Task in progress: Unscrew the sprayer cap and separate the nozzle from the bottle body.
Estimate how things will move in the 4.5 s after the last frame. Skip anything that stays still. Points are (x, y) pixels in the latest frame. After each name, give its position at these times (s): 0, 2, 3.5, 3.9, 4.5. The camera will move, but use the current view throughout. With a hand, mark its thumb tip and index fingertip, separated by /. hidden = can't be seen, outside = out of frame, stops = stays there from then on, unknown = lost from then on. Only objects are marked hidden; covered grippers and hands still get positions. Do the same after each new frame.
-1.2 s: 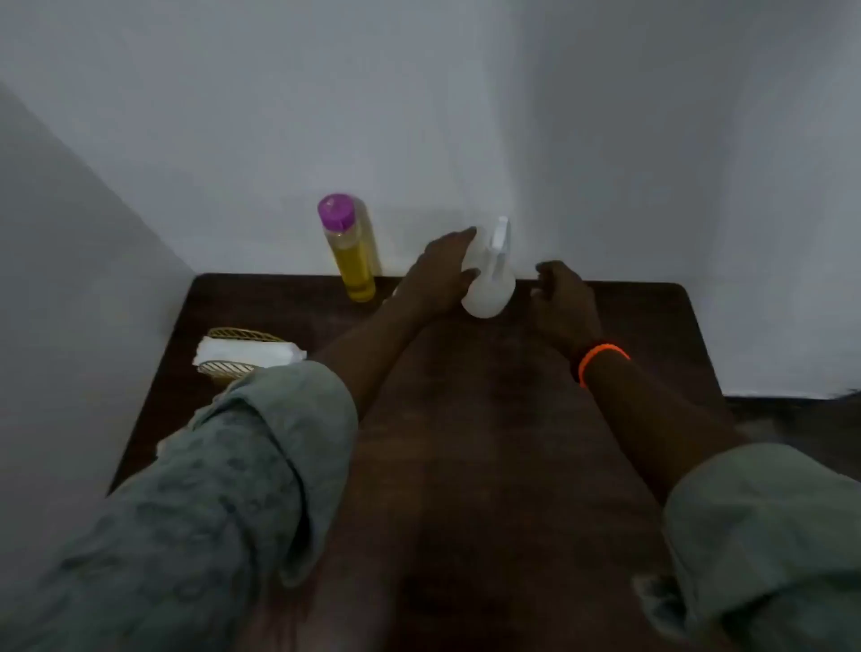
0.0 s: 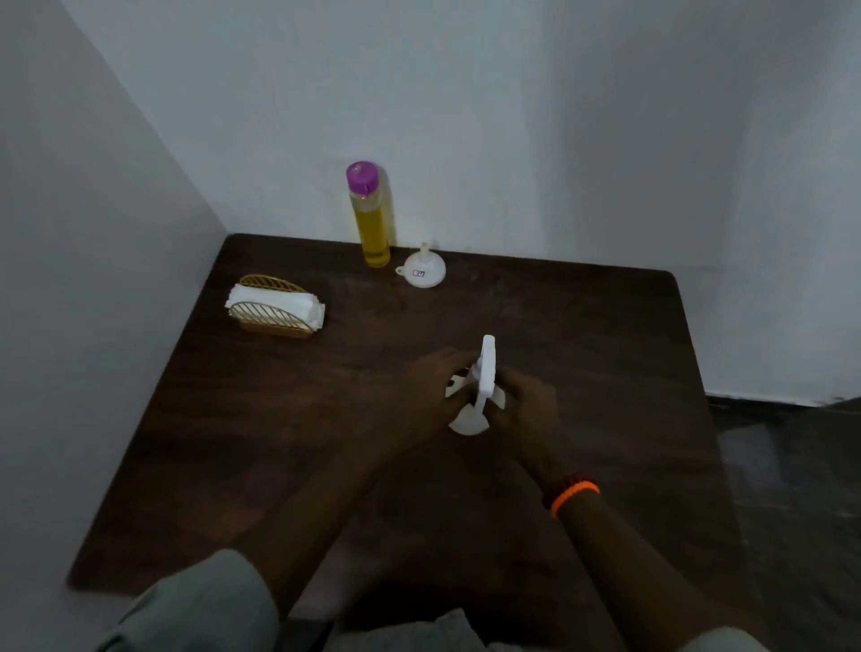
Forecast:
translucent white spray bottle body: (471, 410) (463, 425) hidden (455, 423) (459, 418)
white trigger spray nozzle with tube: (486, 368) (469, 393) (508, 453) (457, 383) (238, 351)
right hand: (476, 392)/(478, 374) (464, 412)/(468, 396) unknown

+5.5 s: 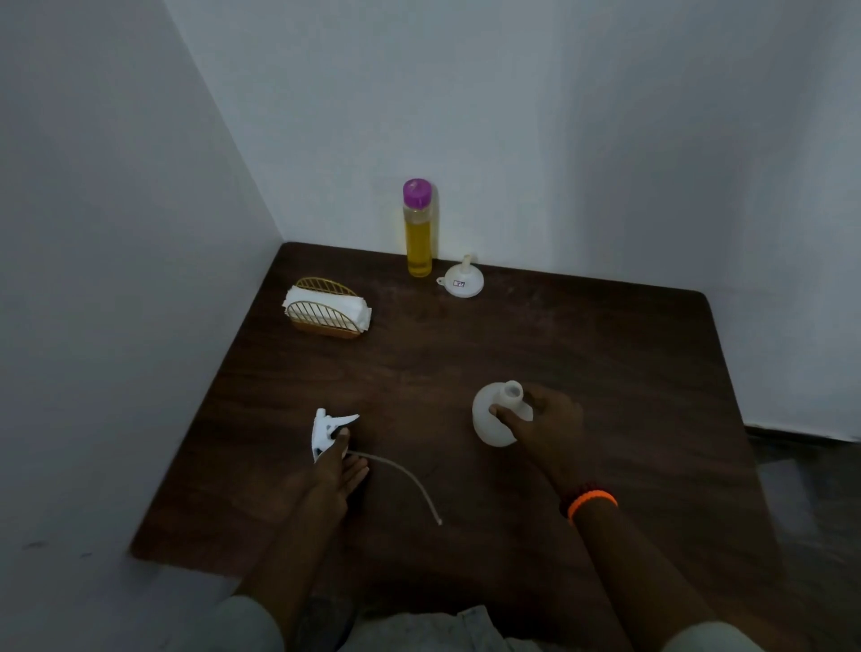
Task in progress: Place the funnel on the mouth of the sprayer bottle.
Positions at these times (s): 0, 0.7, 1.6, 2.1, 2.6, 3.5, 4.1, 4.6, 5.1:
small white funnel: (463, 280) (463, 280) (463, 280) (466, 280) (487, 279) (518, 376) (518, 381) (516, 383) (508, 378)
left hand: (354, 429)/(350, 445) (354, 439)/(348, 448) (443, 285)/(442, 283) (462, 286)/(455, 272) (464, 294)/(471, 262) (489, 360)/(498, 361) (489, 367)/(496, 368) (487, 366)/(493, 371) (452, 301)/(452, 321)
right hand: (494, 408)/(506, 388) (487, 412)/(505, 390) (488, 304)/(491, 285) (469, 274)/(466, 277) (496, 259)/(491, 269) (547, 352)/(525, 377) (542, 359)/(528, 389) (542, 358)/(530, 393) (540, 265)/(537, 297)

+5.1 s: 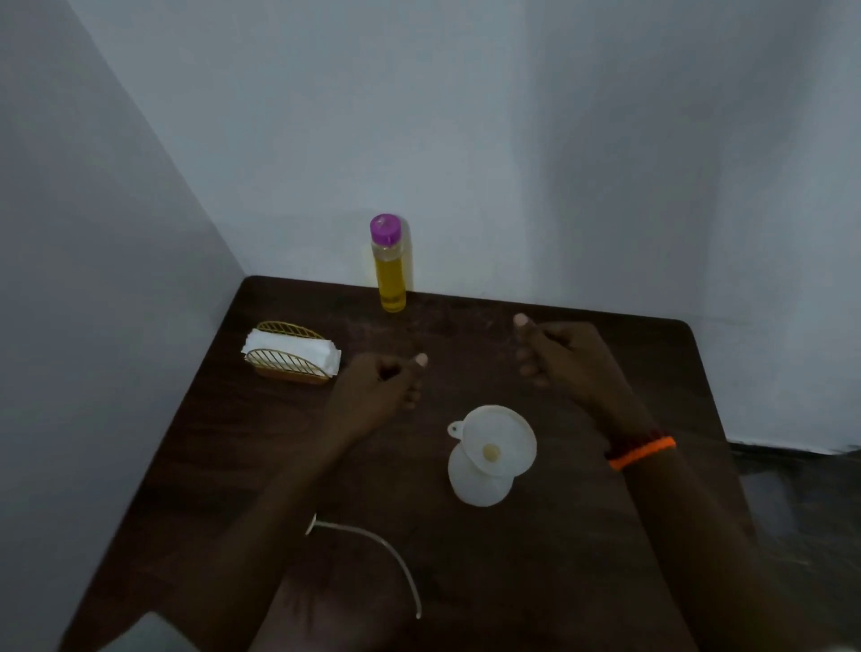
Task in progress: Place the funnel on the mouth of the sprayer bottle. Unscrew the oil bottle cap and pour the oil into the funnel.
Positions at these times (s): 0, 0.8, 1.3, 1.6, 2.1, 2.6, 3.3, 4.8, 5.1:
clear oil bottle: (390, 277) (391, 278) (390, 314) (393, 350) (380, 396) (373, 401) (385, 394) (393, 333) (418, 324)
purple bottle cap: (386, 229) (387, 230) (378, 245) (376, 277) (364, 300) (340, 314) (363, 315) (258, 301) (350, 436)
left hand: (423, 357)/(424, 377) (395, 245)/(375, 218) (397, 263)/(373, 211) (401, 296)/(374, 234) (398, 311)/(354, 258) (400, 325)/(368, 256) (367, 344)/(352, 277) (305, 319)/(268, 260) (376, 451)/(361, 407)
right hand: (518, 317)/(516, 349) (391, 274)/(393, 243) (373, 299)/(373, 270) (371, 339)/(379, 302) (364, 360)/(379, 327) (332, 384)/(352, 331) (347, 381)/(367, 342) (347, 343)/(378, 306) (373, 332)/(406, 302)

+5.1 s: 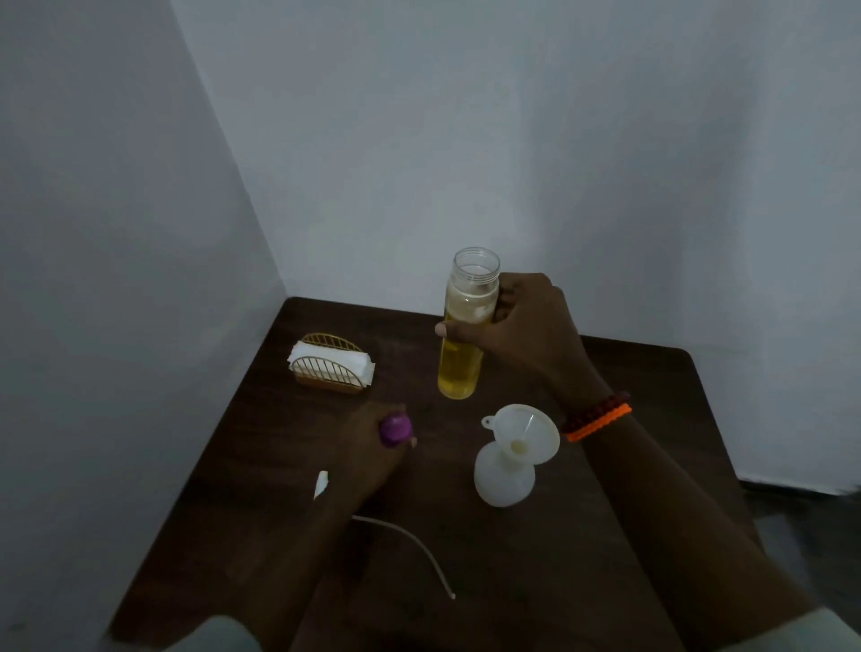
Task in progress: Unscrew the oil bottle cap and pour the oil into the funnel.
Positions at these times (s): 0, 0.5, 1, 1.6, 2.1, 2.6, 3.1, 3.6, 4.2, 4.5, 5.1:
clear oil bottle: (467, 325) (507, 309) (639, 297) (615, 421) (599, 418) (600, 421) (608, 423) (613, 423) (621, 423) (624, 424) (629, 425)
purple bottle cap: (396, 429) (410, 459) hidden hidden hidden hidden hidden hidden hidden hidden hidden
left hand: (416, 445)/(403, 406) (430, 478)/(410, 444) (480, 395)/(478, 422) (486, 417)/(492, 422) stops
right hand: (441, 323)/(463, 304) (483, 307)/(504, 289) (615, 294)/(633, 262) (589, 432)/(592, 385) (587, 443)/(582, 384) (588, 443)/(577, 381) (591, 442)/(576, 378) (595, 443)/(580, 378) (601, 442)/(583, 378) (604, 443)/(585, 379) (608, 445)/(589, 381)

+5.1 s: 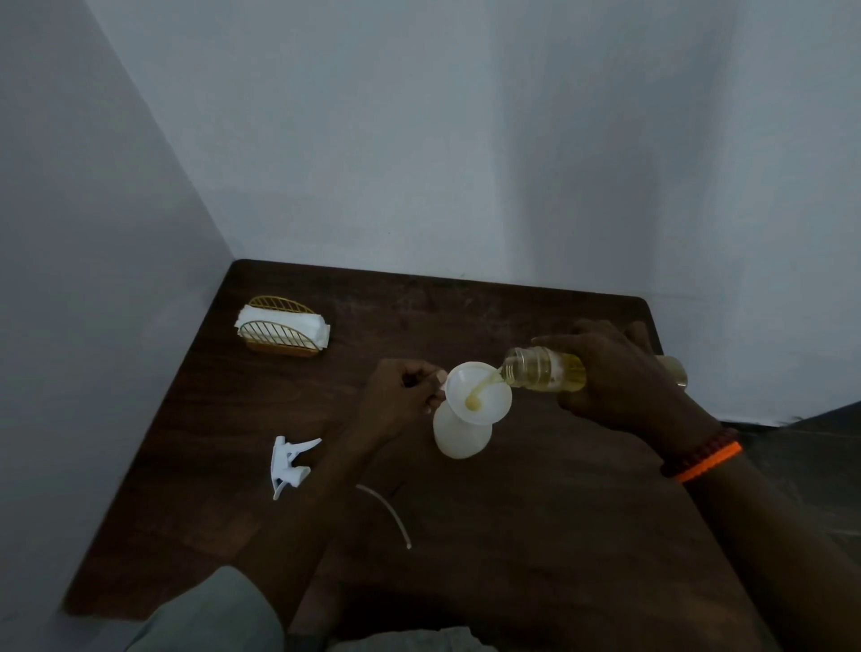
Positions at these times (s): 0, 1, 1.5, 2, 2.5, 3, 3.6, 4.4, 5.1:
clear oil bottle: (574, 372) (578, 370) (580, 368) (583, 368) (584, 365) (584, 365) (584, 361) (580, 362) (543, 371)
right hand: (554, 393)/(536, 331) (558, 390)/(539, 329) (559, 388)/(542, 328) (563, 389)/(544, 327) (565, 388)/(546, 327) (567, 386)/(546, 324) (565, 383)/(545, 324) (564, 386)/(543, 328) (527, 403)/(526, 347)

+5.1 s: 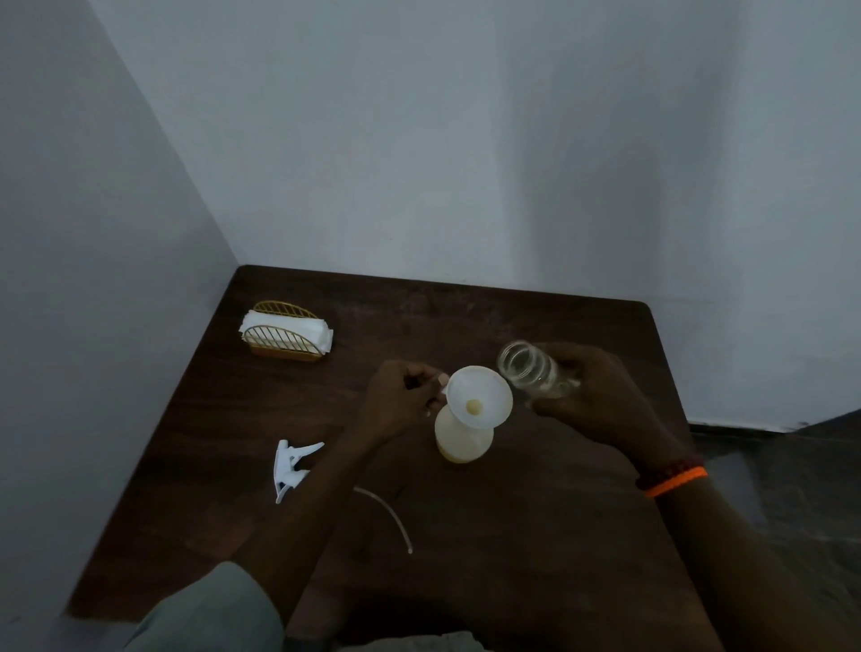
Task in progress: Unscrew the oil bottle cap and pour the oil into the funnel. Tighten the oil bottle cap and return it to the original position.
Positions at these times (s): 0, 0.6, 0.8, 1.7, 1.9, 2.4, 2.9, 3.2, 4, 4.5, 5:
clear oil bottle: (543, 375) (561, 323) (554, 315) (563, 319) (571, 335) (582, 342) (591, 348) (596, 349) (564, 330) (528, 291) (404, 250)
purple bottle cap: hidden hidden (372, 430) (558, 233) (584, 260) (598, 259) (604, 262) (611, 266) (569, 243) (529, 208) (400, 198)
left hand: (441, 376)/(447, 382) (428, 360)/(436, 381) (380, 395)/(371, 391) (580, 254)/(556, 217) (599, 286)/(586, 239) (636, 291)/(604, 223) (642, 291)/(614, 225) (626, 292)/(607, 232) (596, 266)/(560, 204) (522, 232)/(517, 185) (388, 214)/(397, 178)
right hand: (527, 407)/(526, 351) (537, 330)/(553, 287) (532, 322)/(548, 278) (534, 317)/(555, 272) (539, 326)/(562, 280) (554, 325)/(577, 285) (560, 329)/(584, 285) (566, 328)/(588, 281) (533, 307)/(553, 259) (498, 275)/(512, 226) (399, 244)/(407, 217)

